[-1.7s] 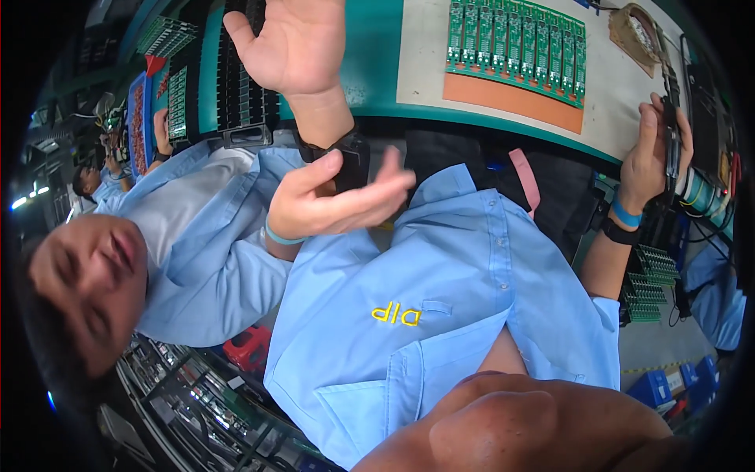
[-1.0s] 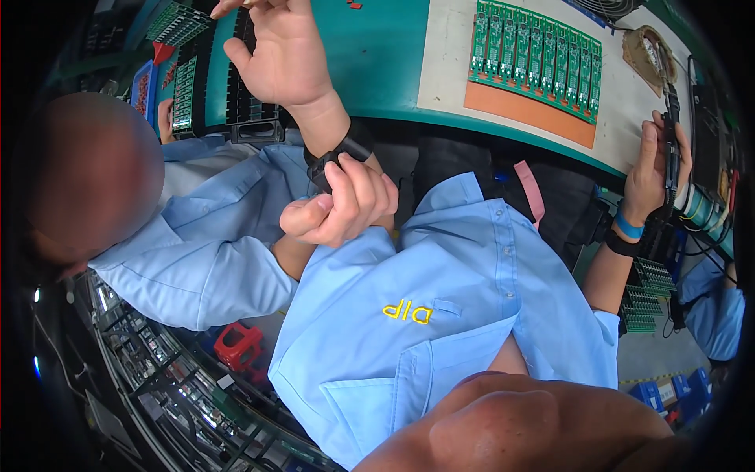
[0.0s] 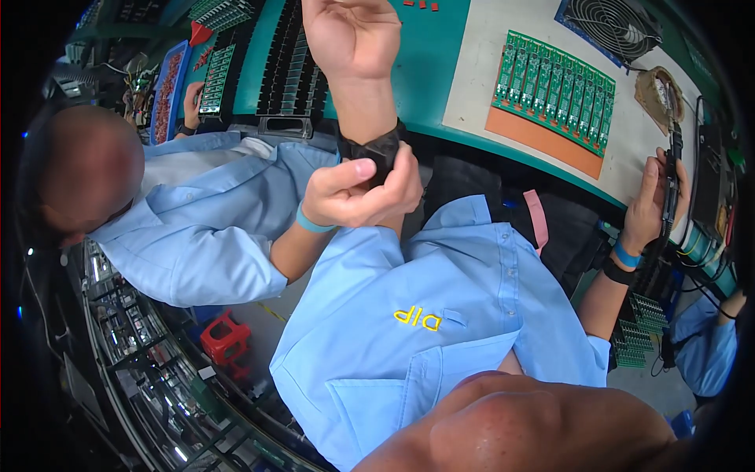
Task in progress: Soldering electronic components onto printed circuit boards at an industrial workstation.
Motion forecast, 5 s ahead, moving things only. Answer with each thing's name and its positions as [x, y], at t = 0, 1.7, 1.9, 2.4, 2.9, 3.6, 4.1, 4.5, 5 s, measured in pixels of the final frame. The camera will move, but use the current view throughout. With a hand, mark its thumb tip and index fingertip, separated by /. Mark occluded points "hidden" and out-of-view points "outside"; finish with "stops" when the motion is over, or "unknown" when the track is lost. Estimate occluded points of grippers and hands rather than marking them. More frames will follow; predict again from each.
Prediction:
black soldering iron with solder feeder: [672, 179] [670, 183] [670, 183] [670, 178] [670, 172] [671, 173] [670, 174] [668, 192] [660, 193]
orange backing board: [545, 140] [545, 140] [545, 140] [545, 140] [545, 140] [545, 140] [545, 140] [542, 146] [539, 155]
left hand: outside outside outside outside outside [432, 62]/[430, 59] [474, 27]/[470, 6] [595, 111]/[615, 61] [610, 116]/[616, 78]
right hand: [653, 164]/[676, 159] [650, 162]/[673, 155] [647, 160]/[673, 156] [651, 161]/[676, 154] [652, 161]/[673, 154] [658, 166]/[674, 159] [655, 158]/[672, 151] [658, 165]/[674, 156] [646, 185]/[666, 168]

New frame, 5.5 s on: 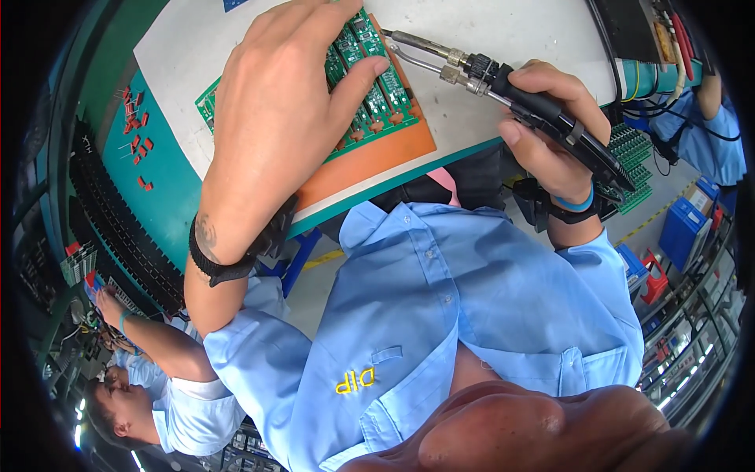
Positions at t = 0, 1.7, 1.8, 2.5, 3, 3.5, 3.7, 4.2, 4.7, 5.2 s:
black soldering iron with solder feeder: [533, 109] [540, 106] [533, 106] [525, 104] [579, 51] [539, 114] [518, 115] [510, 107] [525, 114] [497, 105]
left hand: [370, 68]/[349, 7] [379, 58]/[370, 2] [379, 58]/[367, 3] [382, 60]/[374, 3] unknown
right hand: [499, 127]/[512, 77] [515, 131]/[531, 77] [504, 129]/[514, 79] [501, 125]/[508, 78] [539, 62]/[564, 16] [519, 148]/[521, 85] [495, 135]/[493, 87] [488, 128]/[486, 80] [499, 133]/[497, 83] [476, 130]/[468, 78]

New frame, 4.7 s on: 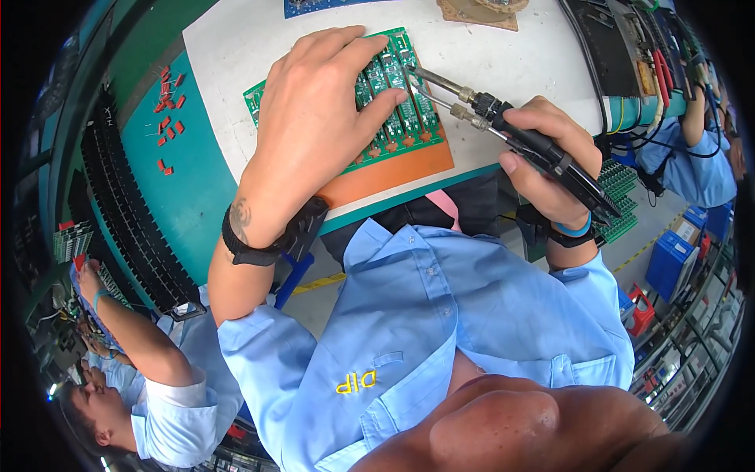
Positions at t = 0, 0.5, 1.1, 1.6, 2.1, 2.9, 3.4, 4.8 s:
black soldering iron with solder feeder: [526, 139] [503, 132] [503, 136] [497, 136] [491, 132] [493, 139] [478, 132] [461, 133]
left hand: [389, 90]/[381, 41] [374, 93]/[360, 54] [374, 94]/[365, 45] [366, 101]/[354, 56] [365, 98]/[354, 50] [349, 95]/[337, 46] [342, 101]/[334, 57] unknown
right hand: [503, 156]/[505, 113] [484, 153]/[482, 109] [484, 155]/[483, 111] [477, 155]/[475, 108] [473, 153]/[467, 108] [473, 157]/[467, 116] [462, 150]/[450, 113] [445, 156]/[434, 112]

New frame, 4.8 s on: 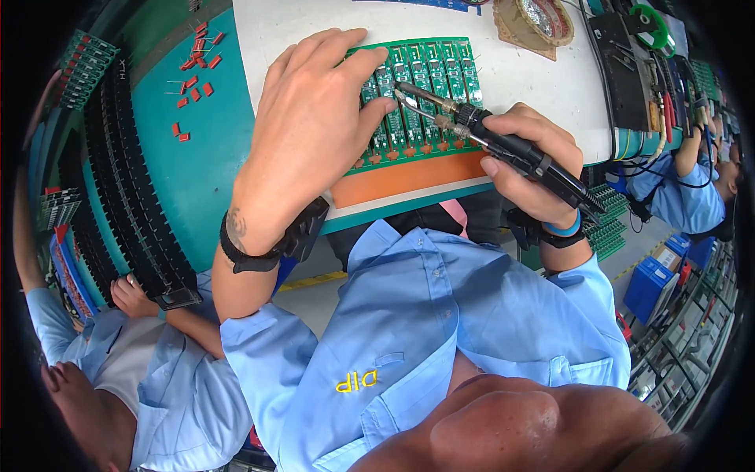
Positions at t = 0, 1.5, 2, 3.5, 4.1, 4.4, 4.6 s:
black soldering iron with solder feeder: [507, 144] [496, 145] [495, 145] [483, 142] [498, 150] [479, 145] [467, 140]
right hand: [487, 163]/[487, 121] [475, 163]/[472, 122] [474, 161]/[468, 120] [466, 157]/[457, 115] [477, 165]/[473, 122] [461, 161]/[455, 119] [450, 157]/[441, 113]

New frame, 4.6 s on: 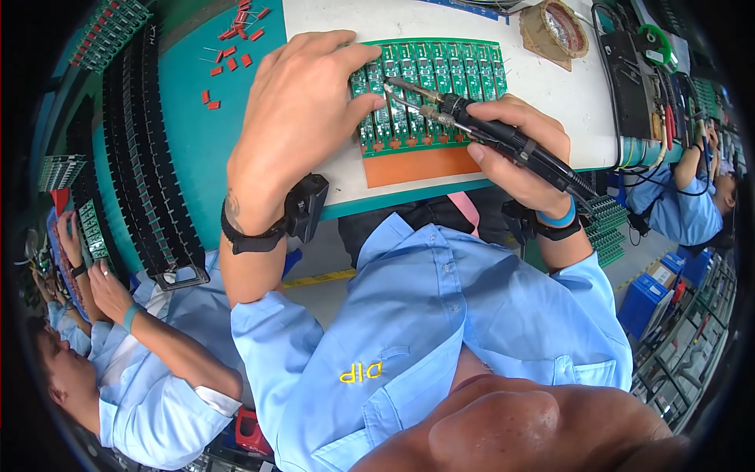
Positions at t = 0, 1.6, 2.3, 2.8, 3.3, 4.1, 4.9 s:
green circuit board panel: [416, 94] [420, 94] [421, 93] [425, 92] [424, 91] [423, 90] [435, 92]
black soldering iron with solder feeder: [493, 132] [496, 132] [500, 135] [480, 129] [485, 130] [599, 121] [582, 130]
left hand: [364, 94]/[368, 48] [370, 94]/[368, 49] [365, 96]/[367, 47] [350, 98]/[351, 54] unknown
right hand: [476, 148]/[472, 106] [478, 149]/[473, 107] [479, 154]/[476, 110] [463, 147]/[457, 104] [467, 149]/[461, 106] [574, 110]/[594, 87] [553, 118]/[572, 89]

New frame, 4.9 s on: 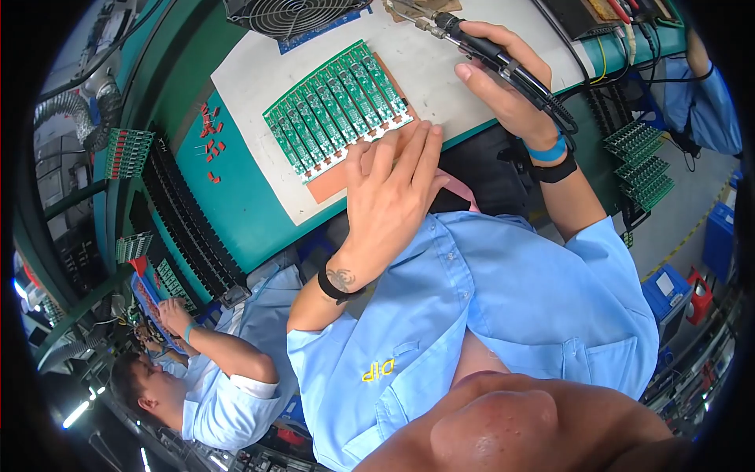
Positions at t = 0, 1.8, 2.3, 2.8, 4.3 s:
green circuit board panel: [337, 111] [330, 109] [331, 110] [331, 107] [315, 127]
black soldering iron with solder feeder: [500, 61] [501, 121] [503, 51] [515, 51] [451, 165]
orange backing board: [363, 159] [333, 169] [333, 170] [324, 165] [263, 144]
left hand: [440, 182]/[433, 132] [365, 118]/[380, 78] [368, 128]/[370, 81] [386, 152]/[386, 137] [321, 186]/[318, 173]
right hand: [459, 68]/[462, 28] [486, 137]/[469, 100] [470, 60]/[476, 13] [478, 59]/[484, 14] [444, 182]/[419, 153]

